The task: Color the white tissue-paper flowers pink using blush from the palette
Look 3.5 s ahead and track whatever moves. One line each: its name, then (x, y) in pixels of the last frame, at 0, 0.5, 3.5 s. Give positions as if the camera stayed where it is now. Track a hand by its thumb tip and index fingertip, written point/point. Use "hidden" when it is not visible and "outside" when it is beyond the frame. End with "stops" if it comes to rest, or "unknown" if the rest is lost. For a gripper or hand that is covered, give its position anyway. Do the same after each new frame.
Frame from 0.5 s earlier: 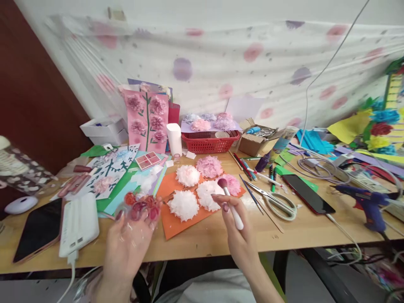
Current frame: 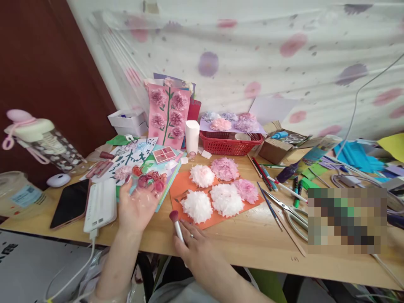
clear plastic blush palette: (146, 187) (162, 191) (176, 214)
white-handled makeup brush: (179, 230) (247, 256) (280, 218)
orange sheet with tissue-paper flowers: (211, 194) (221, 194) (263, 195)
flattened white tissue roll: (193, 137) (193, 137) (221, 218)
left hand: (133, 175)/(147, 172) (151, 183)/(162, 179) (229, 213)/(229, 197)
right hand: (178, 247)/(175, 240) (254, 274)/(239, 261) (280, 224)/(274, 219)

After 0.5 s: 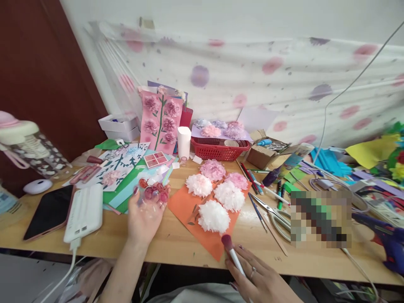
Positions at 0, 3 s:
clear plastic blush palette: (152, 195) (164, 216)
white-handled makeup brush: (235, 258) (260, 217)
orange sheet with tissue-paper flowers: (211, 198) (246, 196)
flattened white tissue roll: (184, 143) (210, 221)
left hand: (141, 187)/(152, 184) (213, 212)/(216, 199)
right hand: (240, 276)/(227, 263) (260, 222)/(256, 219)

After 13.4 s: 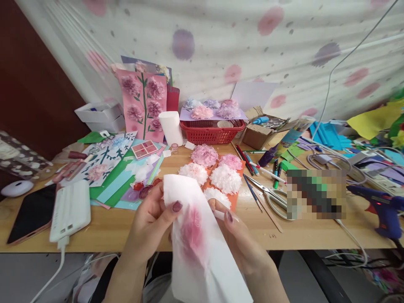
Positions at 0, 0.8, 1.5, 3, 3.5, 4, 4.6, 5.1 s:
white-handled makeup brush: (219, 215) (241, 221) (242, 239) (239, 225) (239, 214) (239, 204) (236, 233) (238, 213)
white tissue sheet with pink stain: (199, 240) (192, 225) (195, 213) (204, 219) (203, 221) (203, 222) (202, 219) (206, 224)
left hand: (184, 196)/(182, 186) (164, 202)/(197, 199) (199, 207)/(200, 185) (197, 202)/(209, 184) unknown
right hand: (221, 215)/(214, 216) (222, 224)/(234, 231) (218, 219)/(211, 239) (217, 200)/(218, 225) unknown

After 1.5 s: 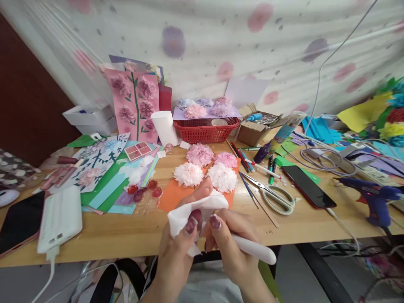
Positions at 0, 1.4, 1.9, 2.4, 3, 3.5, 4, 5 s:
white-handled makeup brush: (237, 241) (235, 225) (235, 213) (235, 204) (231, 234) (233, 213) (236, 210) (241, 205)
white tissue sheet with pink stain: (189, 215) (199, 221) (199, 223) (198, 225) (197, 221) (201, 226) (196, 220) (176, 232)
left hand: (192, 210)/(194, 187) (191, 204)/(204, 184) unknown
right hand: (212, 221)/(206, 242) (212, 201)/(214, 227) unknown

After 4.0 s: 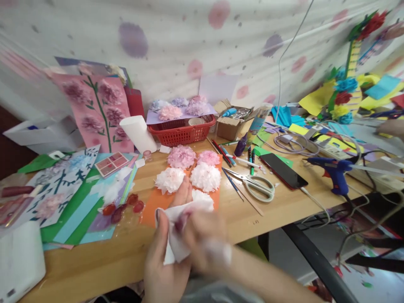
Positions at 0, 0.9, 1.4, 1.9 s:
white-handled makeup brush: (217, 210) (223, 203) (219, 229) (213, 266)
white tissue sheet with pink stain: (176, 231) (148, 256) (169, 217) (175, 218)
left hand: (166, 208)/(185, 188) (154, 211)/(148, 212) (178, 202)/(193, 191) (176, 211)/(195, 194)

